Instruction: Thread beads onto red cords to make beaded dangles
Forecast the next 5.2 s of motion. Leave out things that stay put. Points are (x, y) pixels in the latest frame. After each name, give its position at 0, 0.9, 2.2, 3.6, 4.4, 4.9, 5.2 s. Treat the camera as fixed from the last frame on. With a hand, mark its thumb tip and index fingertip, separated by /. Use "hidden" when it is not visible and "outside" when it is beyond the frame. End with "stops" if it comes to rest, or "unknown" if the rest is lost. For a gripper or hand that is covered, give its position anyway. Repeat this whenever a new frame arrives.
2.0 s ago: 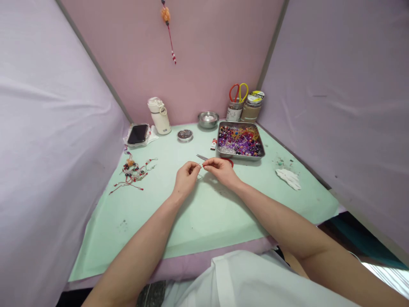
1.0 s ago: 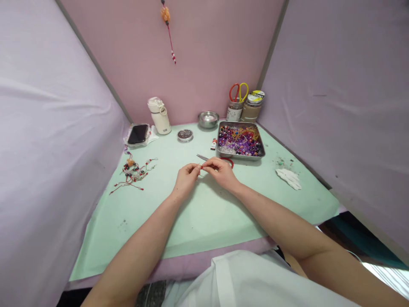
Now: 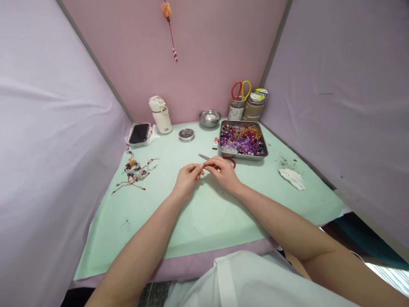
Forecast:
thin red cord: (203, 167) (204, 167) (214, 164) (210, 167) (210, 164) (208, 172) (204, 171)
left hand: (205, 164)/(205, 170) (205, 166)/(205, 170) (206, 172)/(206, 171) (200, 168)/(204, 169) (201, 168)/(203, 166) (203, 172)/(205, 174) (201, 172)/(205, 172)
right hand: (206, 166)/(203, 167) (206, 166)/(205, 169) (227, 149)/(227, 151) (224, 152)/(225, 154) (226, 151)/(228, 153) (212, 163)/(210, 161) (206, 168)/(205, 173)

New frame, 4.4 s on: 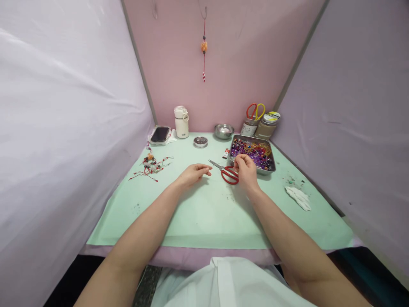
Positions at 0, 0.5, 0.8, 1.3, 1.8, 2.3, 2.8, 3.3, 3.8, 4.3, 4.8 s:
thin red cord: (219, 168) (217, 174) (213, 173) (214, 171) (214, 173) (215, 174) (215, 174) (213, 174) (212, 173) (214, 173) (215, 172)
right hand: (236, 158)/(237, 160) (222, 166)/(220, 165) (215, 170)/(214, 175) (215, 172)/(215, 175) (217, 172)/(216, 175) (217, 173)/(218, 175) (218, 172)/(219, 171) (215, 175)/(215, 173) (215, 174)/(214, 176) stops

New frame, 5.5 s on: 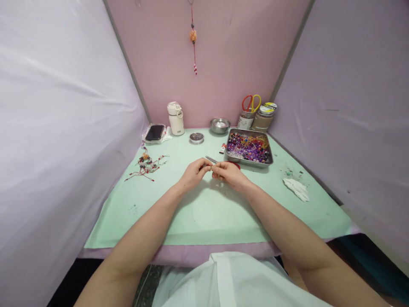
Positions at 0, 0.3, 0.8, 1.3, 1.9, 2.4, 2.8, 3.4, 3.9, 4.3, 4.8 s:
right hand: (210, 167)/(213, 172) (213, 164)/(213, 166) (215, 165)/(214, 167) (213, 169)/(212, 169) (214, 168)/(214, 170) (214, 168)/(211, 166) (210, 173)/(205, 176) (206, 177)/(206, 179) (210, 169)/(213, 173) (211, 166)/(214, 171) (213, 166)/(212, 166)

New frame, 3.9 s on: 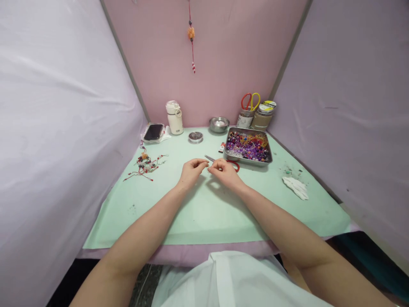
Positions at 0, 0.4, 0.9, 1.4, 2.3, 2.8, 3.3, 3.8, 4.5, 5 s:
thin red cord: (208, 165) (209, 166) (211, 166) (211, 166) (218, 170) (216, 169) (211, 168) (212, 166) (211, 166) (209, 165)
left hand: (207, 164)/(209, 163) (208, 164)/(209, 164) (211, 166)/(212, 167) (210, 169)/(213, 169) (215, 173)/(217, 174) (215, 171)/(217, 170) (211, 166)/(213, 165) (213, 167)/(214, 164) (212, 166)/(214, 164) (209, 164)/(211, 161)
right hand: (209, 168)/(212, 172) (210, 166)/(213, 170) (211, 165)/(211, 165) (212, 166)/(212, 166) (221, 156)/(222, 158) (211, 168)/(213, 170) (214, 161)/(214, 162) (213, 160)/(214, 163) (213, 164)/(213, 164) (210, 168)/(209, 167)

